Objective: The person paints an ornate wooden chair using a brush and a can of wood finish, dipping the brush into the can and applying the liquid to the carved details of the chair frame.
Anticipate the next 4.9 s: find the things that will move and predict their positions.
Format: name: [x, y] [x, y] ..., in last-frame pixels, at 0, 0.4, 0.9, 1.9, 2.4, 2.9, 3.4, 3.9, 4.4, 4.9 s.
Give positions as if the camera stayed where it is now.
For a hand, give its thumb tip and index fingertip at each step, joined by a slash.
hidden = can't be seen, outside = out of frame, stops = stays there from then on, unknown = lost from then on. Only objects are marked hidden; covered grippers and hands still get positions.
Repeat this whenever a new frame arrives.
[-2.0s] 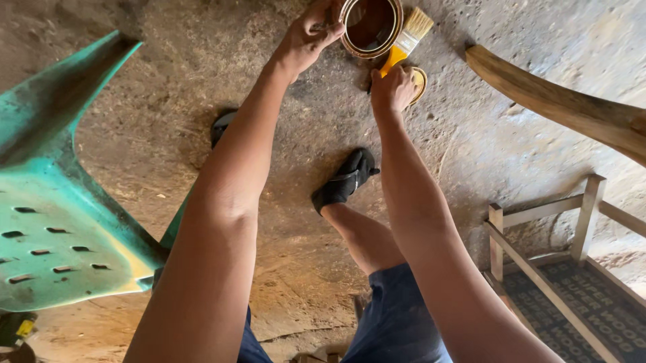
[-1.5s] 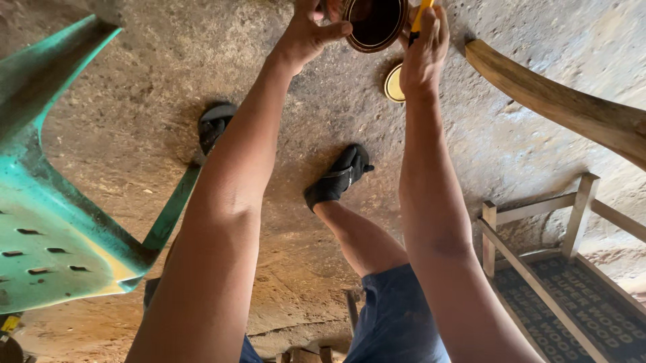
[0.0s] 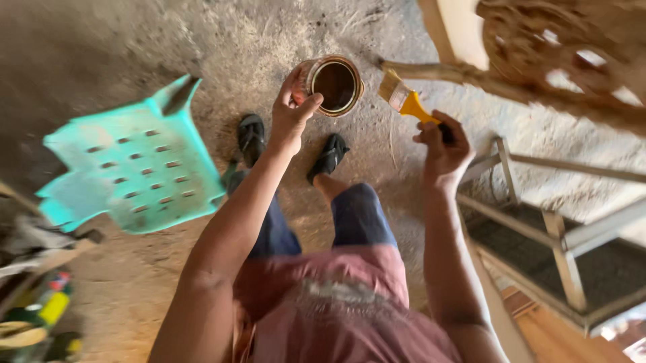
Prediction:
open orange can of wood finish: [330, 86] [379, 164] [411, 209] [632, 293] outside [620, 292] [625, 291] [613, 303] [605, 284] [617, 274]
yellow-handled paintbrush: [413, 105] [636, 345] [485, 302] outside outside outside outside outside outside outside
left hand: [321, 98]/[301, 67] [356, 188]/[324, 120] [400, 240]/[363, 149] outside/[599, 258] outside/[604, 298] outside/[545, 267] outside/[577, 262] [611, 328]/[595, 260] [603, 307]/[574, 228] [617, 294]/[586, 217]
right hand: [432, 122]/[436, 111] outside [492, 310]/[504, 299] outside outside outside outside outside outside outside

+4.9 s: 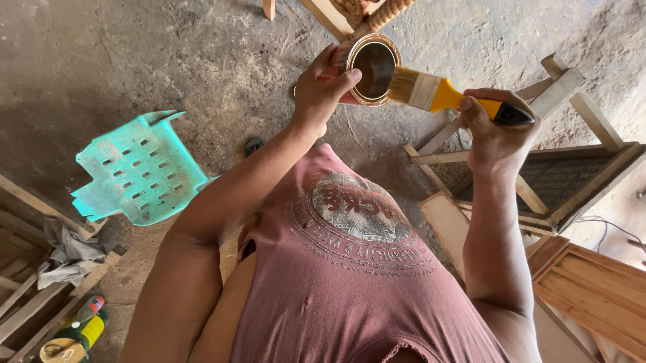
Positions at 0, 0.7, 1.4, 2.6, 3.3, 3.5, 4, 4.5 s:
open orange can of wood finish: [367, 70] [388, 47] [371, 65] [366, 74] [363, 74] [359, 80] [363, 75] [366, 75]
yellow-handled paintbrush: [447, 97] [522, 78] [464, 24] [384, 50] [392, 53] [403, 41] [428, 29] [524, 13]
left hand: [355, 72]/[338, 44] [372, 47]/[359, 34] [361, 71]/[337, 59] [360, 82]/[350, 71] [355, 82]/[347, 71] [351, 87]/[345, 76] [352, 88]/[346, 79] [356, 87]/[344, 79]
right hand: [465, 95]/[468, 93] [531, 106]/[538, 95] [477, 43]/[479, 28] [391, 61]/[391, 57] [403, 61]/[401, 55] [414, 52]/[412, 45] [439, 39]/[436, 32] [532, 35]/[528, 22]

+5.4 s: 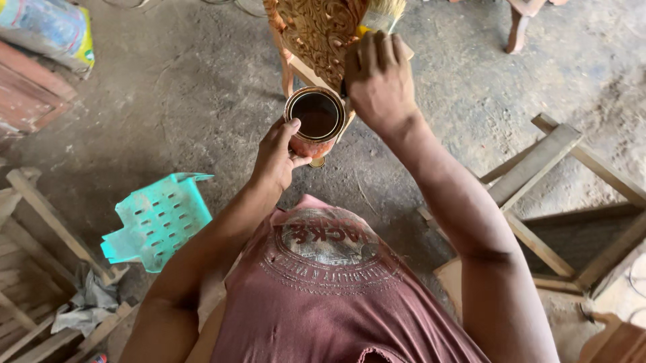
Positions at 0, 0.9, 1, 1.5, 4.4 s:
open orange can of wood finish: [314, 121] [272, 123] [271, 125] [267, 128] [249, 111]
yellow-handled paintbrush: [370, 30] [354, 30] [332, 32] hidden hidden
left hand: [294, 124]/[294, 114] [249, 118]/[259, 110] [249, 119]/[259, 110] [243, 124]/[256, 114] [226, 108]/[237, 99]
right hand: [353, 61]/[356, 39] [360, 41]/[347, 25] [334, 39]/[326, 22] outside unknown

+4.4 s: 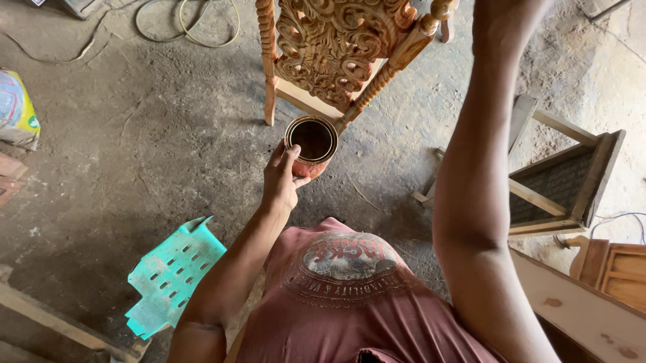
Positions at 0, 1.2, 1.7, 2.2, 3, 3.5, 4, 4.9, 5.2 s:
open orange can of wood finish: [310, 145] [324, 150] [341, 142] [379, 121] [416, 120] [423, 118] [422, 118] [408, 120] [406, 120]
yellow-handled paintbrush: hidden hidden [519, 13] [485, 18] outside outside [494, 50] outside outside
left hand: [295, 148]/[289, 137] [310, 151]/[305, 139] [330, 144]/[321, 136] [378, 130]/[361, 132] [421, 132]/[398, 130] [429, 129]/[406, 128] [427, 124]/[404, 124] [416, 134]/[397, 133] [413, 135]/[393, 135]

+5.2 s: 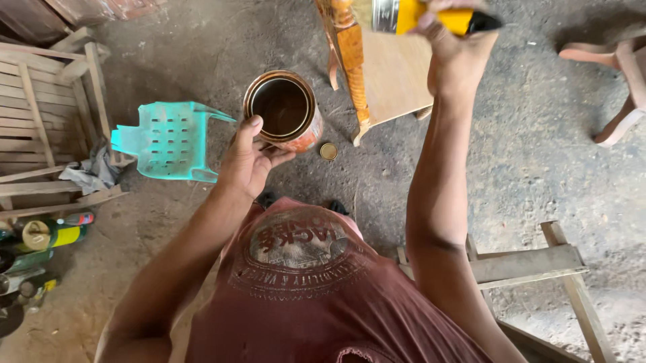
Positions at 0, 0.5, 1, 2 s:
open orange can of wood finish: [284, 111] [249, 108] [191, 99] outside
yellow-handled paintbrush: [416, 16] [455, 114] [170, 97] outside
left hand: [255, 121]/[271, 119] [221, 115]/[239, 105] [165, 101]/[180, 85] outside
right hand: [429, 17]/[442, 9] [458, 112]/[497, 112] [173, 96]/[175, 90] outside

